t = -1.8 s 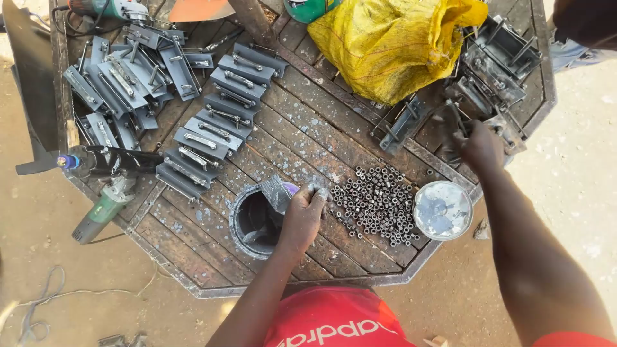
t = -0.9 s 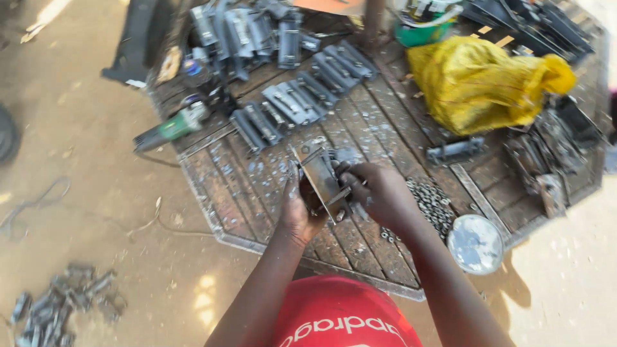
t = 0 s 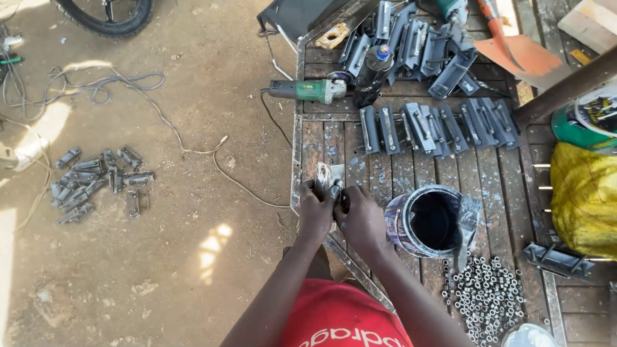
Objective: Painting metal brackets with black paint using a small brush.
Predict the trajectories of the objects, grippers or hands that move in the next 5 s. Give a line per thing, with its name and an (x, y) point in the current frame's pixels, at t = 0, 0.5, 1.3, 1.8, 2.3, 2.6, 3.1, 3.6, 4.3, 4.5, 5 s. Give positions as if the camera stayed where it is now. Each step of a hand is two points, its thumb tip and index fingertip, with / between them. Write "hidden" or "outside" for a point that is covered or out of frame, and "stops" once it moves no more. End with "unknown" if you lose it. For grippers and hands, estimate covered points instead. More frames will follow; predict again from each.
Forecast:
metal angle bracket with holes: (329, 186) (299, 203) (356, 191) (368, 189) (371, 168) (384, 168) (402, 171) (377, 170) (387, 188) (386, 181) (394, 183)
small paintbrush: (467, 229) (467, 229) (467, 229) (467, 229) (467, 229) (467, 229) (467, 229) (467, 229) (467, 229) (467, 227) (497, 217)
thin metal U-bolt: (337, 196) (346, 192) (351, 147) stops
thin metal U-bolt: (337, 216) (295, 208) (337, 185) (340, 174) stops
left hand: (332, 189)/(314, 184) (289, 189)/(291, 196) (328, 182)/(333, 188) (331, 159)/(333, 162) (354, 166)/(356, 175) (369, 177)/(369, 182) (372, 178)/(373, 181) (348, 167)/(354, 167) (364, 180)/(369, 184) (369, 178)/(372, 180) (366, 173)/(367, 176)
right hand: (338, 207)/(344, 198) (353, 201)/(353, 192) (358, 188)/(361, 181) (372, 185)/(381, 176) (380, 152)/(373, 161) (395, 165)/(391, 154) (411, 174)/(414, 173) (411, 182)/(404, 180) (462, 214)/(472, 219) (450, 245)/(479, 248) (500, 219)/(509, 216)

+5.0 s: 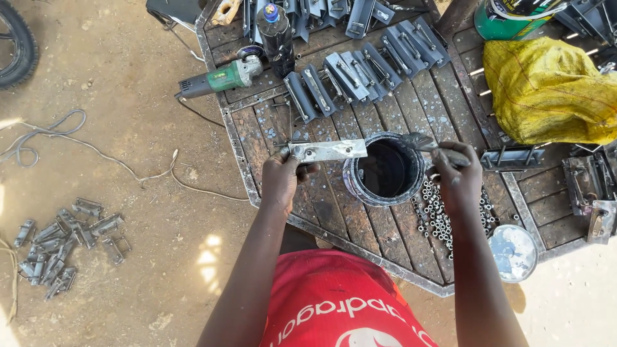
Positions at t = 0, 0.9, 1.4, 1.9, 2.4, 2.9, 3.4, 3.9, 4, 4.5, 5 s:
metal angle bracket with holes: (328, 151) (314, 149) (335, 147) (350, 153) (364, 152) (366, 162) (367, 165) (377, 172) (379, 176) (377, 167) (381, 167)
small paintbrush: (434, 149) (382, 165) (427, 170) (437, 171) (444, 156) (428, 157) (451, 164) (432, 161) (422, 160) (416, 163) (425, 171)
left hand: (296, 153)/(301, 154) (293, 145)/(295, 144) (308, 146)/(308, 147) (323, 155)/(326, 155) (336, 155)/(338, 151) (339, 162)/(341, 159) (337, 166)/(340, 166) (347, 165)/(346, 168) (348, 166)/(348, 171) (352, 163)/(351, 167) (358, 168)/(357, 169)
right hand: (434, 152)/(443, 145) (381, 169)/(381, 162) (431, 170)/(430, 166) (442, 170)/(438, 169) (469, 154)/(457, 149) (447, 152)/(438, 151) (472, 160)/(464, 160) (453, 158)/(441, 154) (443, 156)/(432, 151) (429, 159)/(422, 160) (427, 171)/(422, 170)

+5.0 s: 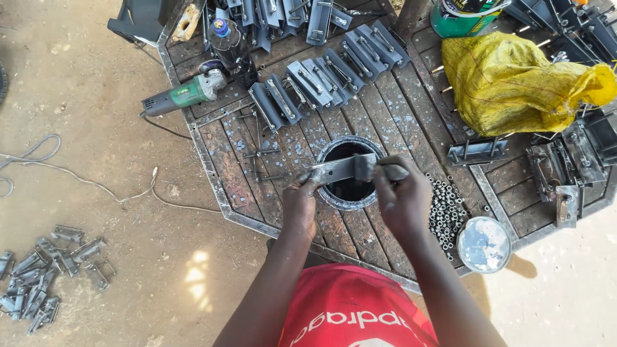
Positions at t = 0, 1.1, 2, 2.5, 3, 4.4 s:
metal angle bracket with holes: (342, 170) (352, 187) (341, 171) (347, 172) (347, 178) (334, 174)
small paintbrush: (379, 171) (357, 141) (388, 158) (383, 156) (369, 158) (433, 168)
left hand: (320, 173)/(320, 173) (330, 187)/(336, 183) (313, 177)/(319, 174) (316, 176)/(320, 172) (320, 174)/(323, 168) (300, 175)/(303, 167)
right hand: (381, 171)/(376, 170) (366, 126)/(359, 132) (400, 147)/(392, 153) (400, 153)/(391, 152) (384, 156)/(375, 159) (442, 161)/(435, 167)

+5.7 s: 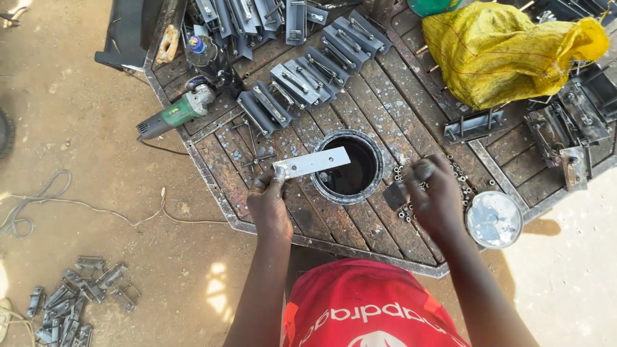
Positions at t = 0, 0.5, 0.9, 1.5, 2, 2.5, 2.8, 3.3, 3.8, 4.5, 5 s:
metal angle bracket with holes: (311, 163) (314, 171) (324, 178) (322, 184) (322, 193) (327, 188) (331, 186) (308, 179) (280, 191) (316, 175) (318, 172)
small paintbrush: (408, 184) (367, 160) (376, 158) (372, 161) (380, 165) (348, 176) (398, 147) (389, 151) (339, 164) (390, 155) (399, 158)
left hand: (281, 171)/(277, 175) (302, 171)/(299, 175) (316, 181)/(315, 177) (316, 196)/(319, 186) (289, 191)/(291, 194) (300, 184)/(305, 181) (293, 191)/(297, 185) (278, 189)/(282, 191) (261, 206)/(266, 210) (288, 193)/(290, 191) (288, 189)/(294, 189)
right hand: (407, 173)/(407, 177) (316, 184)/(315, 176) (316, 181)/(327, 174) (324, 190)/(328, 191) (394, 134)/(378, 163) (350, 160)/(355, 168) (393, 140)/(407, 141) (394, 140)/(392, 143) (342, 164)/(340, 159) (398, 147)/(398, 149) (407, 151)/(408, 156)

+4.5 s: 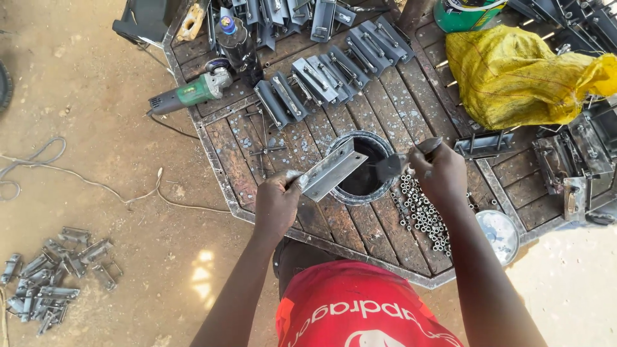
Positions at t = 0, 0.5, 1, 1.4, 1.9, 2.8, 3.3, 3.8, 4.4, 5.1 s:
metal angle bracket with holes: (331, 171) (333, 167) (335, 163) (352, 168) (351, 171) (357, 182) (358, 180) (359, 177) (360, 178) (353, 181)
small paintbrush: (406, 160) (414, 164) (418, 161) (389, 166) (369, 169) (431, 146) (431, 153) (435, 156) (427, 149) (391, 160)
left hand: (302, 184)/(303, 183) (302, 180)/(307, 182) (305, 179)/(308, 180) (320, 180)/(323, 178) (322, 180)/(327, 177) (321, 189)/(321, 188) (318, 185)/(322, 178) (322, 179)/(327, 174) (322, 178)/(328, 175) (321, 172)/(328, 181)
right hand: (415, 154)/(414, 156) (423, 158)/(423, 163) (430, 154)/(426, 162) (403, 150)/(398, 162) (382, 153)/(379, 163) (435, 138)/(445, 145) (444, 145)/(437, 157) (453, 144)/(443, 156) (444, 138)/(436, 144) (405, 157)/(400, 156)

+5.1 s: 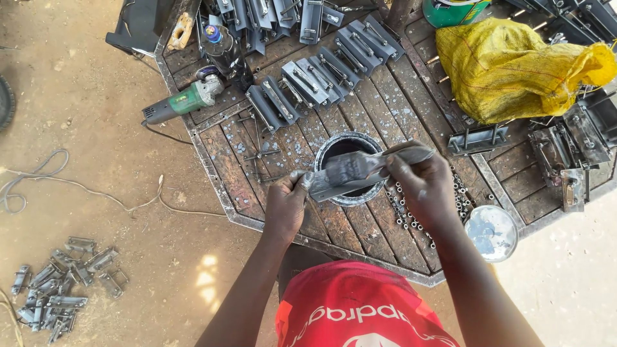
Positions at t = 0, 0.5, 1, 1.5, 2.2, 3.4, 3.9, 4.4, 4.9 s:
metal angle bracket with holes: (342, 183) (347, 172) (346, 177) (343, 173) (347, 178) (342, 170) (334, 159) (332, 161) (313, 149)
small paintbrush: (376, 162) (359, 174) (389, 155) (430, 136) (382, 157) (397, 139) (393, 148) (420, 134) (378, 152)
left hand: (310, 176)/(317, 185) (308, 172)/(318, 176) (307, 169)/(315, 177) (303, 177)/(310, 175) (314, 184)/(320, 188) (316, 194)/(314, 199) (315, 189)/(313, 193) (310, 194)/(308, 196) (295, 181)/(293, 189)
right hand: (389, 159)/(385, 157) (371, 174)/(361, 171) (399, 155)/(391, 165) (448, 129)/(439, 143) (393, 140)/(387, 148) (412, 130)/(405, 133) (399, 152)/(394, 153) (431, 134)/(423, 132) (379, 175)/(374, 163)

